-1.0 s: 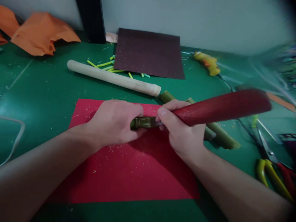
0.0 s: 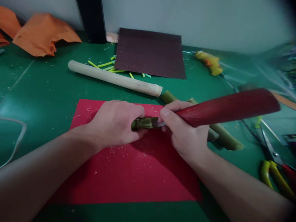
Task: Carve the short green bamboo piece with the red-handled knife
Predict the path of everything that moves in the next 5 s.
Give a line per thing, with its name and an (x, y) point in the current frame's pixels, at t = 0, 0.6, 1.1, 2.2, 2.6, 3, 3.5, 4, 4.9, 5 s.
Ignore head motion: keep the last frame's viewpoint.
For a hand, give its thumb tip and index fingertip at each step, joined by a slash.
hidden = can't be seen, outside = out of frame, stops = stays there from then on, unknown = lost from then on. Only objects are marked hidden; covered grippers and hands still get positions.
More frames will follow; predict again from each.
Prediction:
red-handled carving knife: (219, 110) (220, 110) (220, 111) (221, 112) (221, 119) (217, 111) (219, 115) (223, 113) stops
right hand: (161, 110)/(161, 120) (159, 112)/(161, 123) (160, 111)/(161, 122) (158, 111)/(162, 124) (157, 110)/(161, 121) (156, 114)/(162, 128) (155, 114)/(160, 129) (158, 110)/(161, 125) (160, 106)/(161, 118) (160, 109)/(162, 121)

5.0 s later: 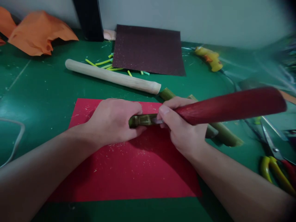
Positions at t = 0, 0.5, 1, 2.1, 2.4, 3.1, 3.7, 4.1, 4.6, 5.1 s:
right hand: (158, 106)/(160, 118) (156, 105)/(158, 116) (154, 111)/(159, 124) (154, 112)/(159, 126) (159, 105)/(161, 118) (158, 107)/(162, 122) (158, 102)/(161, 115) (155, 109)/(161, 122) stops

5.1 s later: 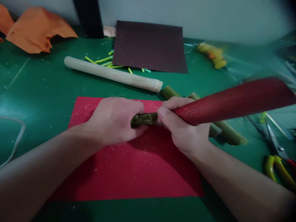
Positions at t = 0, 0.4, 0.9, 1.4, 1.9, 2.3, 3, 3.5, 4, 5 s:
red-handled carving knife: (226, 104) (227, 104) (228, 106) (225, 106) (226, 103) (222, 107) (224, 107) (224, 108) stops
right hand: (158, 108)/(162, 122) (160, 103)/(162, 117) (160, 102)/(162, 114) (158, 105)/(159, 118) (157, 104)/(161, 118) (158, 103)/(161, 117) (159, 105)/(165, 119) (159, 104)/(163, 117) stops

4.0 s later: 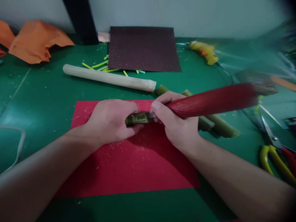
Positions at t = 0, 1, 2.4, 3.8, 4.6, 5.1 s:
right hand: (151, 102)/(155, 114) (152, 103)/(155, 115) (152, 105)/(155, 116) (149, 110)/(154, 123) (151, 103)/(155, 115) (150, 107)/(154, 118)

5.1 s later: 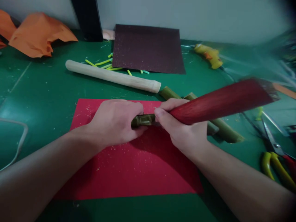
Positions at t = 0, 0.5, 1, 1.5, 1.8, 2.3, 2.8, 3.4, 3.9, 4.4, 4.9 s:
red-handled carving knife: (214, 105) (214, 106) (217, 104) (219, 107) (219, 108) (214, 105) (215, 106) (213, 106) (218, 104) (219, 106) (221, 106)

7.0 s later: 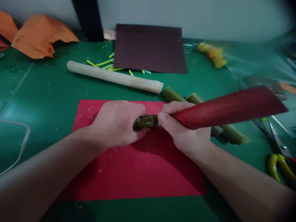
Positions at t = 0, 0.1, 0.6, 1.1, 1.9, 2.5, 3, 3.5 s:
red-handled carving knife: (222, 110) (225, 110) (222, 107) (221, 108) (224, 108) (230, 108) stops
right hand: (158, 112)/(163, 125) (160, 108)/(163, 120) (159, 110)/(163, 123) (159, 107)/(162, 117) (161, 108)/(162, 119) (163, 110)/(166, 123) (163, 108)/(166, 120) (161, 112)/(166, 125)

